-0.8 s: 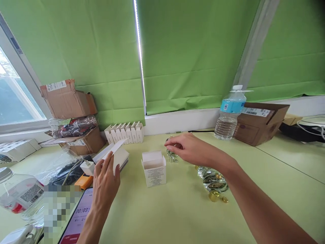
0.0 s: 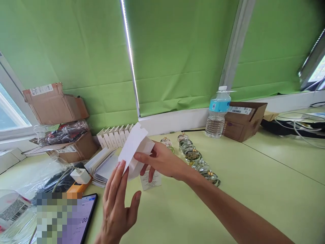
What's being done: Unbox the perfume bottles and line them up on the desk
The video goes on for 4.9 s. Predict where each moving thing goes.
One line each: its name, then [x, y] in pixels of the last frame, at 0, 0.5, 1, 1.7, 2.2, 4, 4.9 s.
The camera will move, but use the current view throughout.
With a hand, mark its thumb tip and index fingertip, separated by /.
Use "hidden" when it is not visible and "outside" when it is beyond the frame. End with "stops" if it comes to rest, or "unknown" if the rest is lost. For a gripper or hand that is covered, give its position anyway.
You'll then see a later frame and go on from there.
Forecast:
white printed perfume box: [151, 179] [151, 179] [151, 179] [150, 177] [151, 177] [151, 174] [143, 164]
white folded cardboard insert: [136, 149] [136, 146] [149, 139] [148, 150] [148, 153] [141, 156] [141, 156]
left hand: [134, 189]/[127, 170] [140, 196]/[141, 172] [138, 181]/[133, 167] [143, 181]/[134, 166] [141, 181]/[139, 168] [145, 182]/[135, 163] [144, 176]/[139, 168]
right hand: [135, 158]/[132, 157] [140, 147]/[141, 150] [154, 136]/[154, 140] [152, 153]/[154, 152] [150, 148]/[149, 146] [169, 150]/[170, 155] [171, 151]/[166, 146]

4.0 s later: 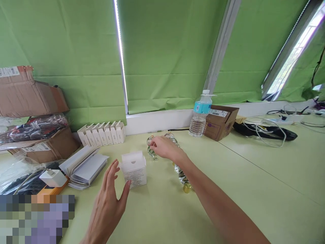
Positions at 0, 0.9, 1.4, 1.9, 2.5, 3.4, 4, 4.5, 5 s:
white printed perfume box: [135, 172] [127, 162] stops
round glass perfume bottle: [152, 153] [153, 152] [152, 152] [151, 152] [151, 152] [131, 165] [124, 180] [128, 181] [127, 184]
left hand: [129, 181]/[119, 161] [128, 174]/[123, 166] [125, 170]/[113, 162] [124, 171]/[115, 161] [126, 173]/[116, 162] [135, 182]/[126, 168] [136, 181]/[134, 178] [139, 184]/[137, 181] [140, 186]/[139, 184]
right hand: [155, 148]/[156, 152] [157, 149]/[153, 144] [157, 148]/[152, 144] [156, 147]/[153, 145] [156, 146]/[152, 143] [143, 154]/[136, 150] [157, 151]/[154, 152] [151, 161]/[153, 159] [148, 157]/[146, 157]

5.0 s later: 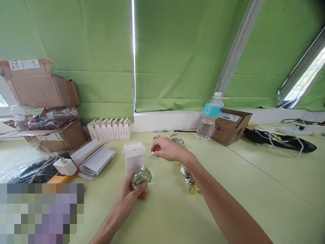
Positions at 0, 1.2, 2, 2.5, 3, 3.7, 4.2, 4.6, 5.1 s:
round glass perfume bottle: [141, 178] [141, 180] [140, 179] [141, 179] [141, 179] [140, 180] [141, 181] [141, 180] [141, 153]
silver perfume cap: hidden hidden hidden hidden hidden [143, 169] [143, 168] [143, 165] [150, 145]
left hand: [148, 182]/[146, 181] [149, 184]/[147, 183] [148, 183]/[145, 181] [147, 183]/[145, 181] [147, 183]/[145, 181] [148, 183]/[146, 181] [148, 183]/[146, 181] [148, 183]/[144, 184] [130, 169]/[123, 162]
right hand: [156, 155]/[154, 155] [149, 171]/[147, 175] [147, 147]/[157, 160] [157, 152]/[158, 154] [157, 159]/[155, 159] [142, 168]/[145, 170] [140, 170]/[145, 171] [143, 180]/[144, 173] [146, 155]/[147, 150]

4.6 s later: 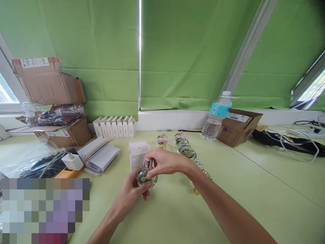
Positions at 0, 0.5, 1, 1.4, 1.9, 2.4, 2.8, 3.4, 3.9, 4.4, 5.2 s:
white printed perfume box: [138, 155] [138, 155] [142, 159] stops
round glass perfume bottle: [146, 178] [147, 151] [143, 142] [143, 152] [141, 158] [142, 160] [142, 162] [142, 161] [142, 162] hidden hidden
silver perfume cap: [148, 163] [156, 143] [152, 140] [150, 148] [148, 153] [148, 156] [148, 160] hidden hidden hidden hidden
left hand: [154, 181]/[150, 182] [136, 166]/[129, 159] [139, 166]/[135, 161] [138, 167]/[135, 161] [140, 169]/[136, 162] [140, 170]/[138, 162] stops
right hand: [149, 178]/[149, 171] [152, 153]/[153, 149] [146, 146]/[146, 139] [149, 156]/[149, 153] [148, 161]/[146, 158] [148, 162]/[148, 161] [150, 167]/[154, 167] [147, 161]/[148, 162] [149, 161]/[149, 161] [148, 161]/[153, 169] [141, 154]/[155, 169]

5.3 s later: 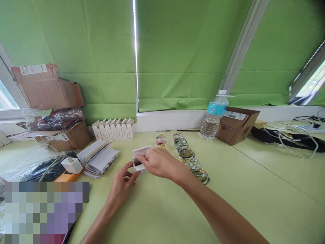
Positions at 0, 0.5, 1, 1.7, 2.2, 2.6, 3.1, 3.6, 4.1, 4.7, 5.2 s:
white printed perfume box: [140, 161] [146, 160] [146, 160] [146, 162] [145, 164] [144, 165] [144, 164] [144, 165] [144, 165] [143, 163] [141, 163]
left hand: [140, 172]/[138, 163] [139, 171]/[133, 159] [138, 167]/[138, 159] [137, 154]/[136, 152] [137, 158]/[137, 153] [134, 157]/[136, 154] [138, 159]/[138, 155] [136, 158]/[138, 154] [136, 157]/[140, 156] [136, 158]/[139, 161] [137, 161]/[139, 163]
right hand: [138, 155]/[152, 169] [153, 138]/[163, 153] [149, 155]/[154, 162] [150, 153]/[144, 146] [149, 154]/[146, 155] [148, 156]/[150, 161] [147, 154]/[154, 162] unknown

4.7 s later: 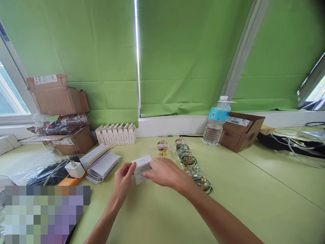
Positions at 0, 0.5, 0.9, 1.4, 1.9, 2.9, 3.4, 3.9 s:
white printed perfume box: [142, 169] [141, 169] [141, 168] [139, 167] [139, 148] [139, 133] [142, 131] [142, 131]
left hand: [136, 164]/[138, 167] [137, 167]/[139, 169] [137, 172]/[136, 158] [135, 167]/[136, 165] [136, 167]/[137, 169] [137, 167]/[139, 170] [136, 167]/[139, 171] [136, 167]/[136, 169]
right hand: [146, 172]/[152, 175] [137, 177]/[146, 177] [139, 179]/[146, 177] [148, 166]/[145, 158] [142, 145]/[142, 141] [143, 132]/[144, 125] [131, 137]/[132, 131] [131, 141]/[131, 141]

